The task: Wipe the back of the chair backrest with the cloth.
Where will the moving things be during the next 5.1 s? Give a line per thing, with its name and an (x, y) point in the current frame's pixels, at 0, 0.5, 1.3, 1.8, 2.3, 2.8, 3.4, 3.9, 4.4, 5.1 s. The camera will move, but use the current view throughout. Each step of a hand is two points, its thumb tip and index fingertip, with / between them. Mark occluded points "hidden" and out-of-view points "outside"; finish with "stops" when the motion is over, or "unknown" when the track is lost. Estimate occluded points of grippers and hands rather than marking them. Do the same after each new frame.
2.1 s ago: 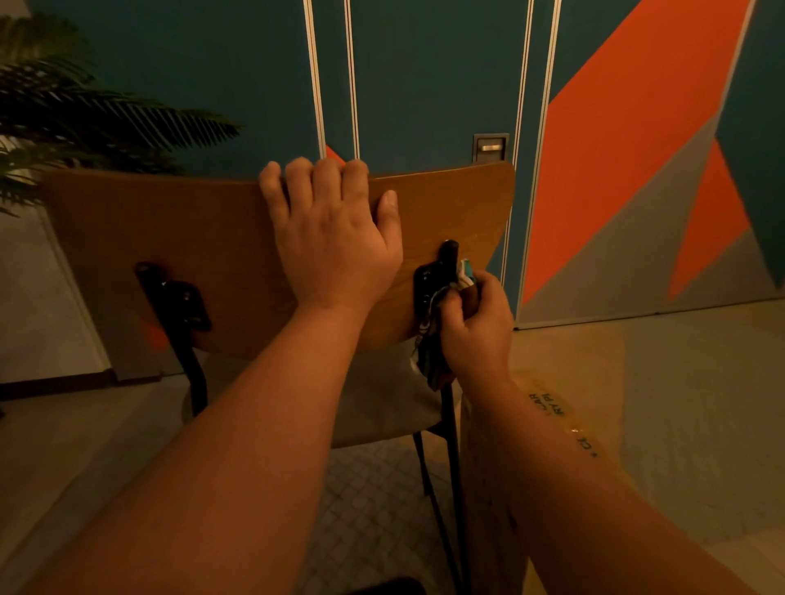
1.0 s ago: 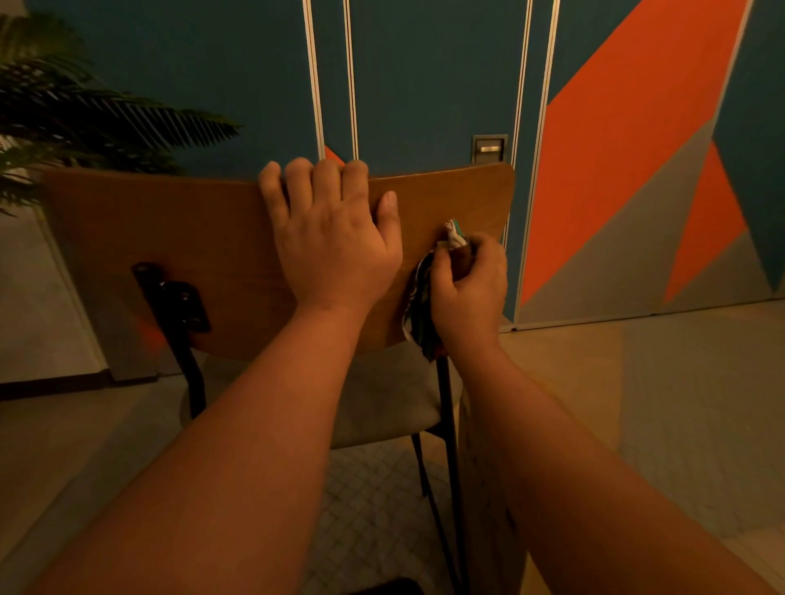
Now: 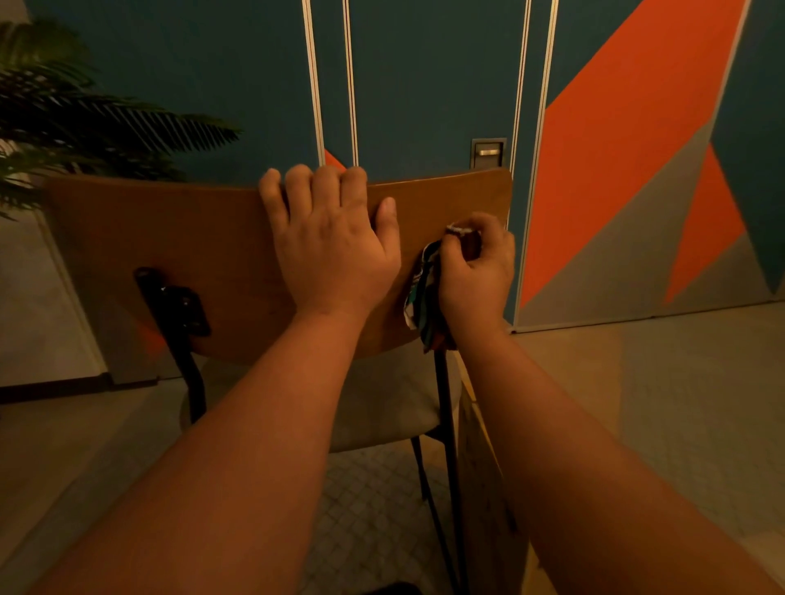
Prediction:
dark red and striped cloth: (428, 288) (419, 295) (421, 303) (428, 310) (427, 307) (428, 306) (427, 309) (426, 312) (426, 310) (434, 300)
right hand: (449, 231)/(455, 218) (440, 240)/(446, 233) (439, 247)/(448, 250) (435, 255)/(447, 259) (437, 251)/(448, 240) (438, 247)/(444, 242) (436, 252)/(448, 242) (443, 245)/(446, 251) (440, 250)/(445, 245) (460, 232)/(462, 239)

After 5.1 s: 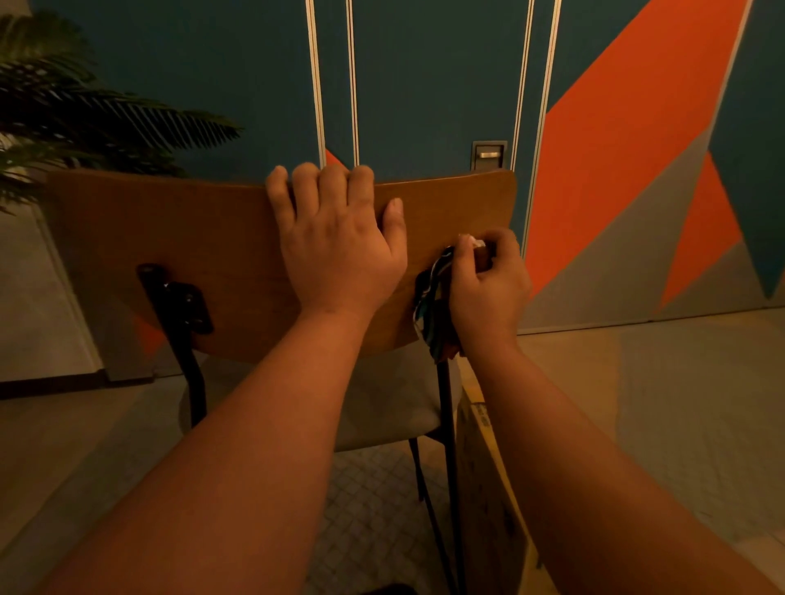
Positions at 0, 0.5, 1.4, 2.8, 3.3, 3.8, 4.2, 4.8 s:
dark red and striped cloth: (438, 301) (422, 351) (418, 317) (428, 454) (419, 408) (416, 381) (426, 443) (465, 495)
left hand: (391, 196)/(355, 179) (391, 198)/(356, 179) (391, 197)/(356, 181) (390, 197)/(357, 178) (390, 198)/(356, 179) (389, 197)/(357, 178) (390, 201)/(357, 179) (487, 390)/(474, 372)
right hand: (465, 233)/(467, 241) (442, 302)/(448, 298) (435, 267)/(462, 257) (440, 408)/(451, 399) (435, 361)/(447, 356) (436, 329)/(444, 327) (435, 388)/(444, 390) (476, 414)/(464, 423)

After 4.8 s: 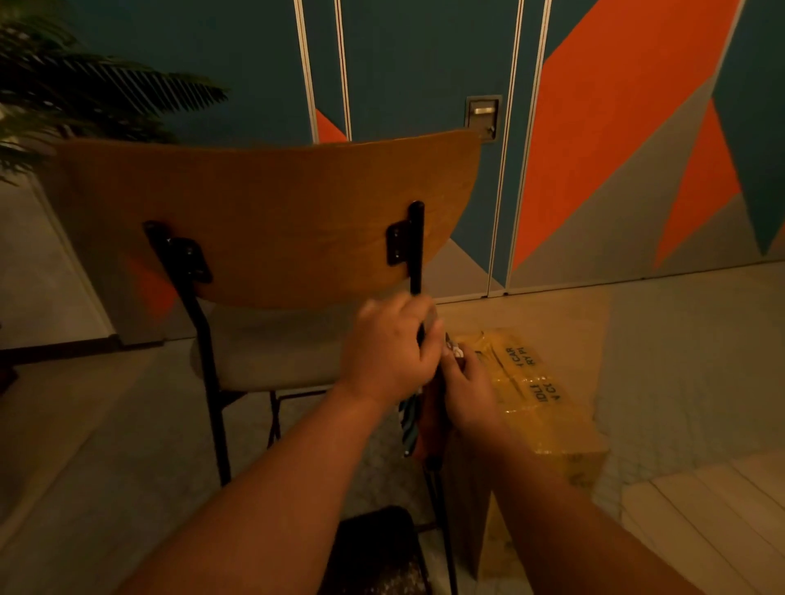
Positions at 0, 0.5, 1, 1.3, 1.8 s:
dark red and striped cloth: (426, 405) (486, 413) (521, 416) (528, 409) (522, 404)
left hand: (440, 318)/(433, 306) (458, 365)/(460, 388) (493, 387)/(492, 385) (502, 394)/(498, 380) (507, 362)/(507, 369)
right hand: (440, 344)/(430, 353) (500, 375)/(475, 384) (543, 400)/(549, 392) (551, 398)/(550, 385) (530, 358)/(533, 358)

